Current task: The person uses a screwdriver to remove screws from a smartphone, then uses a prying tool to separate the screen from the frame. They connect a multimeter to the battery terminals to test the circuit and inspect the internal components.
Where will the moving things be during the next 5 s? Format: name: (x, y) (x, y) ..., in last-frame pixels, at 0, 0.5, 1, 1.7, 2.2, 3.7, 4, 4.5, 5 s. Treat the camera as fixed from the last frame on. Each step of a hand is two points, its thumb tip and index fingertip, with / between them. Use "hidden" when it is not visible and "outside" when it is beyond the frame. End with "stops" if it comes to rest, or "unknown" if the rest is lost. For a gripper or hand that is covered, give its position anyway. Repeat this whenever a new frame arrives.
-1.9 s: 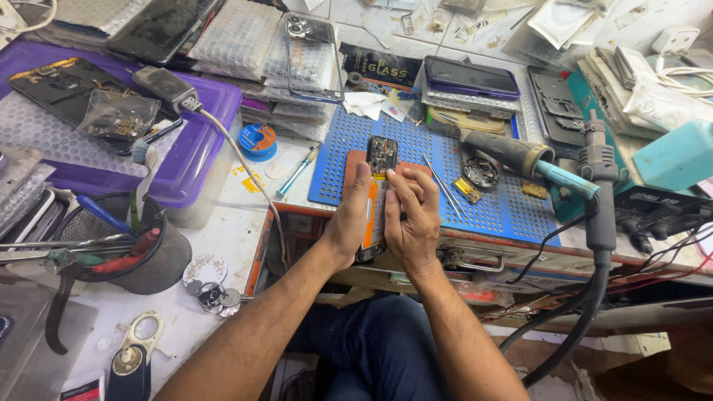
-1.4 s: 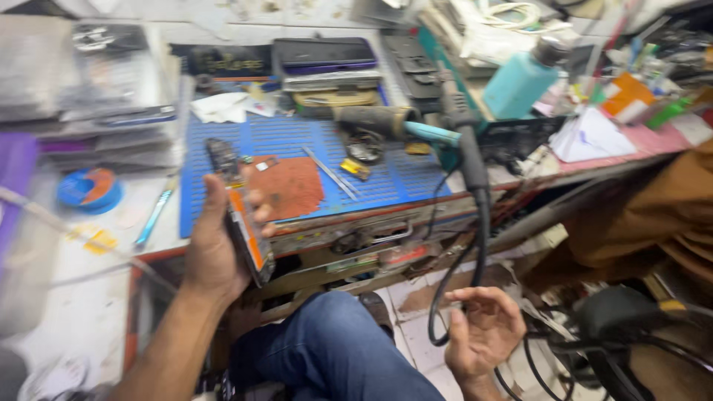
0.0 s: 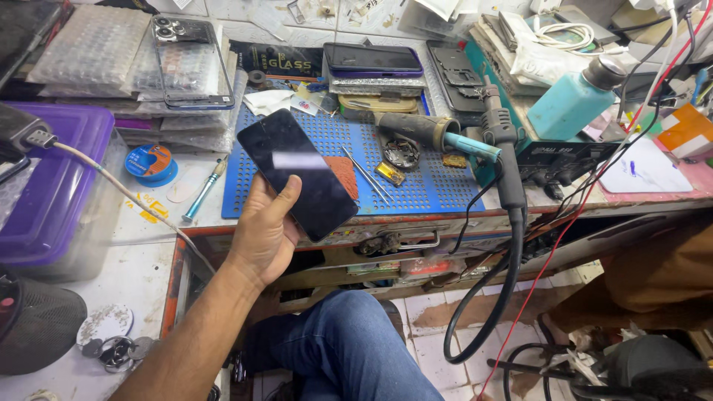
black smartphone with open back: (296, 175) (285, 173) (285, 168) (287, 170) (275, 168) (273, 171) (274, 170) (273, 168) (264, 174)
red multi-head charging cable: (563, 239) (587, 234) (459, 274) (442, 367) (375, 269) (339, 249) (339, 249) stops
left hand: (296, 179)/(295, 155) (305, 199)/(294, 158) (311, 203)/(312, 176) (309, 201)/(308, 174) (299, 195)/(290, 164) (293, 191)/(287, 164) (295, 194)/(286, 167) (297, 196)/(287, 161) (237, 173)/(286, 165)
right hand: (452, 359)/(454, 361) (456, 390)/(456, 384) (444, 388)/(438, 373) (434, 364)/(436, 355) (367, 246)/(361, 223) (333, 226)/(334, 233) (334, 226)/(333, 231) (335, 228)/(332, 232) (349, 218)/(335, 208)

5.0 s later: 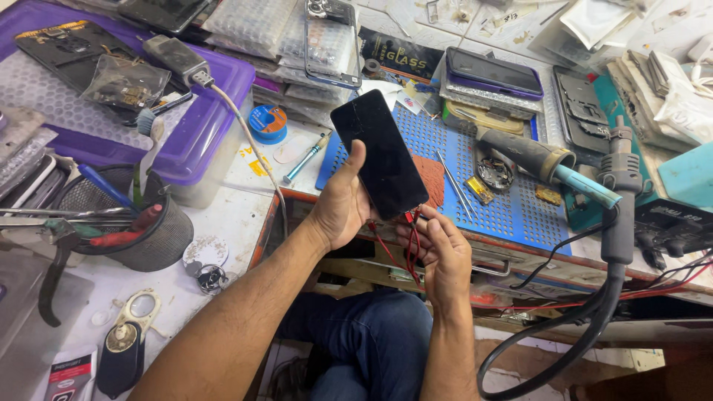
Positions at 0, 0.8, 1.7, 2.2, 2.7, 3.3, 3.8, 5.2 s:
black smartphone with open back: (379, 155) (385, 159) (384, 159) (383, 159) (384, 159) (384, 159) (384, 160) (354, 176)
left hand: (360, 147)/(397, 153) (338, 139)/(403, 150) (342, 143)/(399, 148) (345, 147)/(399, 152) (346, 148)/(396, 152) (347, 149)/(398, 154) (348, 151)/(399, 155) (350, 153)/(380, 140)
right hand: (435, 221)/(421, 207) (428, 220)/(424, 208) (427, 221)/(422, 208) (427, 222)/(422, 208) (427, 221)/(423, 208) (427, 221)/(421, 207) (426, 222)/(422, 208) (371, 246)/(398, 228)

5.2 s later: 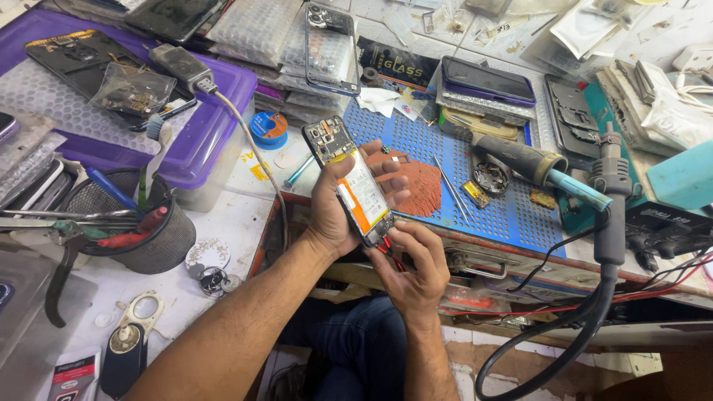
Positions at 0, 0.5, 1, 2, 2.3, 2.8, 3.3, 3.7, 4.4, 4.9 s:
black smartphone with open back: (351, 180) (352, 179) (357, 182) (376, 189) (369, 186) (358, 191) (354, 188) (350, 187) (365, 191) (363, 192)
red multi-head charging cable: (394, 258) (386, 253) (389, 257) (398, 259) (401, 264) (406, 270) (402, 266) (400, 264) (411, 278) (411, 278)
small black and silver connector piece: hidden hidden hidden hidden hidden (432, 221) (393, 150) (365, 145) stops
left hand: (347, 158)/(377, 145) (341, 156)/(387, 136) (364, 173)/(387, 136) (390, 194)/(411, 153) (381, 184)/(403, 148) (352, 161)/(382, 152) (345, 161)/(369, 152) (340, 159)/(371, 154) (338, 149)/(387, 157) (338, 150)/(385, 162)
right hand: (369, 249)/(394, 230) (383, 262)/(411, 221) (364, 263)/(388, 230) (367, 261)/(390, 240) (377, 254)/(398, 240) (431, 226)/(448, 209) (401, 167)/(403, 160) (383, 169)/(373, 152) (410, 242)/(426, 227) (402, 244)/(429, 232)

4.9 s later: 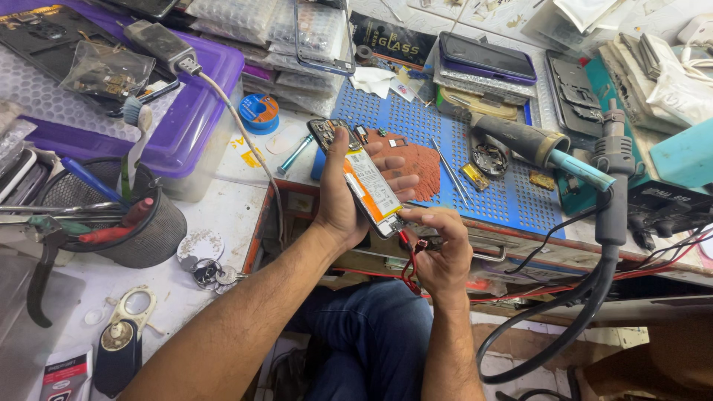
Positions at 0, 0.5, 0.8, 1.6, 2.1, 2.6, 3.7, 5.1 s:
black smartphone with open back: (359, 178) (360, 176) (369, 180) (398, 186) (434, 193) (422, 194) (428, 221) (375, 206)
red multi-head charging cable: (410, 265) (404, 265) (405, 274) (408, 275) (439, 283) (434, 283) (429, 273) (416, 289)
left hand: (332, 134)/(380, 146) (336, 135)/(385, 140) (336, 144)/(401, 141) (391, 179)/(408, 148) (413, 179)/(401, 120) (407, 178)/(408, 126) (407, 220)/(423, 196) (361, 199)/(363, 186)
right hand: (400, 230)/(428, 218) (397, 234)/(435, 212) (430, 233)/(450, 207) (396, 249)/(413, 204) (472, 235)/(428, 213) (465, 228)/(420, 213) (449, 269)/(447, 225) (423, 212)/(379, 223)

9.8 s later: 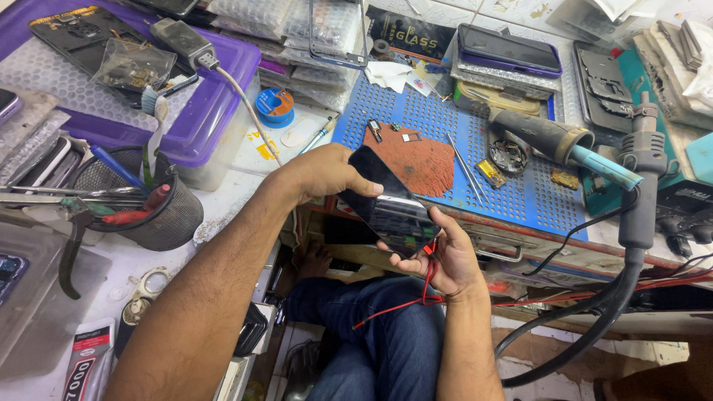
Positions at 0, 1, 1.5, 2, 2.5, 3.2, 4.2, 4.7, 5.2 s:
black smartphone with open back: (390, 202) (389, 201) (389, 200) (389, 202) (390, 200) (427, 171) (390, 165) (395, 168) (397, 169)
red multi-head charging cable: (427, 287) (425, 288) (426, 288) (426, 288) (427, 287) (440, 278) (390, 269) stops
left hand: (375, 195)/(372, 185) (375, 193)/(371, 184) (377, 191)/(376, 179) (375, 192)/(373, 180) (376, 193)/(376, 180) (385, 135)/(385, 156) (360, 135)/(421, 145) (353, 132)/(431, 156) (359, 134)/(427, 157)
right hand: (438, 208)/(394, 214) (437, 209)/(396, 213) (438, 207)/(395, 212) (438, 209)/(393, 213) (438, 208)/(394, 216) (482, 199)/(425, 192) (371, 223)/(411, 190) (418, 162)/(424, 146) (413, 153)/(417, 144)

